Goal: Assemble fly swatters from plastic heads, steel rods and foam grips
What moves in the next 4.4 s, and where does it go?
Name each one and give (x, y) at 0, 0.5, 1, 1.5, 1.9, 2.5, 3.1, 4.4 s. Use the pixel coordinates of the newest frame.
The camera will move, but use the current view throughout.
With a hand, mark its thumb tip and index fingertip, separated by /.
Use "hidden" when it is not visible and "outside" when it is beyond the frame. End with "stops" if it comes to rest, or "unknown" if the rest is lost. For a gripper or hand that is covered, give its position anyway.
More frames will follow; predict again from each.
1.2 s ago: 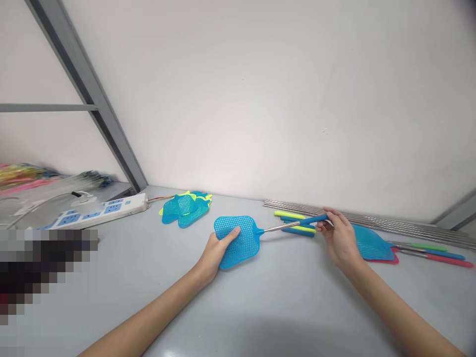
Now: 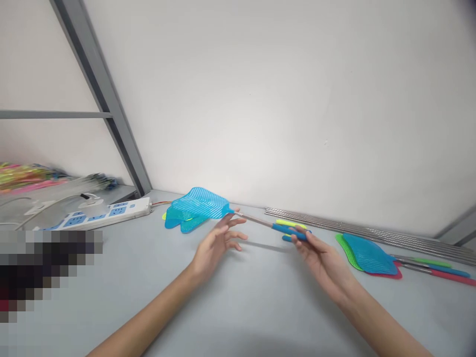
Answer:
blue fly swatter with steel rod and blue grip: (233, 212) (210, 219) (222, 239) (220, 241) (219, 249) (222, 267) (225, 273) (233, 253)
left hand: (227, 225)/(239, 212) (216, 215)/(228, 215) (231, 230)/(225, 254) (226, 228)/(218, 245) (229, 236)/(219, 256) (228, 255)/(224, 277) (231, 262)/(228, 288) (231, 240)/(243, 255)
right hand: (307, 234)/(300, 228) (265, 295)/(251, 289) (257, 319)/(247, 323) (260, 297)/(256, 316) (257, 295)/(260, 323) (255, 304)/(263, 341) (256, 308)/(264, 342) (258, 301)/(256, 320)

